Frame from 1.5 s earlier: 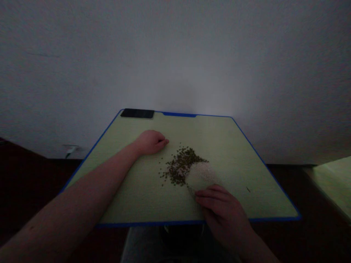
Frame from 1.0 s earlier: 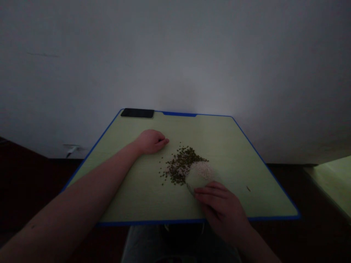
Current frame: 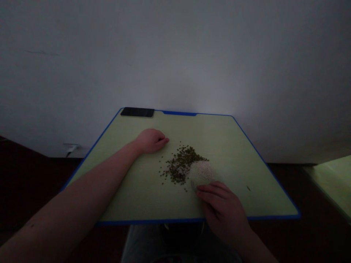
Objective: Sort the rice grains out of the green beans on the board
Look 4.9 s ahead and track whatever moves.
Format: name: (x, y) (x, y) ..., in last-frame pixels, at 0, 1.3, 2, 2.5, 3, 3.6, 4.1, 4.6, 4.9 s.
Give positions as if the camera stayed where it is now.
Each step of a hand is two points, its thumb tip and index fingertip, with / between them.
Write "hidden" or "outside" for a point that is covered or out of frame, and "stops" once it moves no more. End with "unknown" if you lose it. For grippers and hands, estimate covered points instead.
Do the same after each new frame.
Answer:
thin metal sorting tool: (195, 188) (191, 191) (198, 185) (189, 187) (191, 193) (189, 193) (187, 195) (188, 193) (188, 192)
right hand: (205, 199)/(194, 195) (203, 201)/(190, 198) (208, 196)/(198, 192) (202, 199)/(191, 197) (204, 202)/(193, 200) (202, 204)/(190, 203) (198, 207)/(185, 205) (199, 207)/(187, 204) (198, 203)/(186, 198)

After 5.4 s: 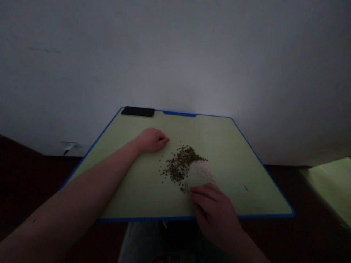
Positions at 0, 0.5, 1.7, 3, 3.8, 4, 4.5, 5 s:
thin metal sorting tool: (188, 190) (191, 185) (187, 191) (185, 189) (177, 195) (178, 194) (182, 194) (187, 189)
right hand: (197, 202)/(186, 196) (200, 197)/(189, 191) (198, 200)/(188, 198) (195, 201)/(184, 197) (185, 209)/(174, 204) (187, 207)/(176, 201) (191, 206)/(180, 201) (195, 203)/(185, 198)

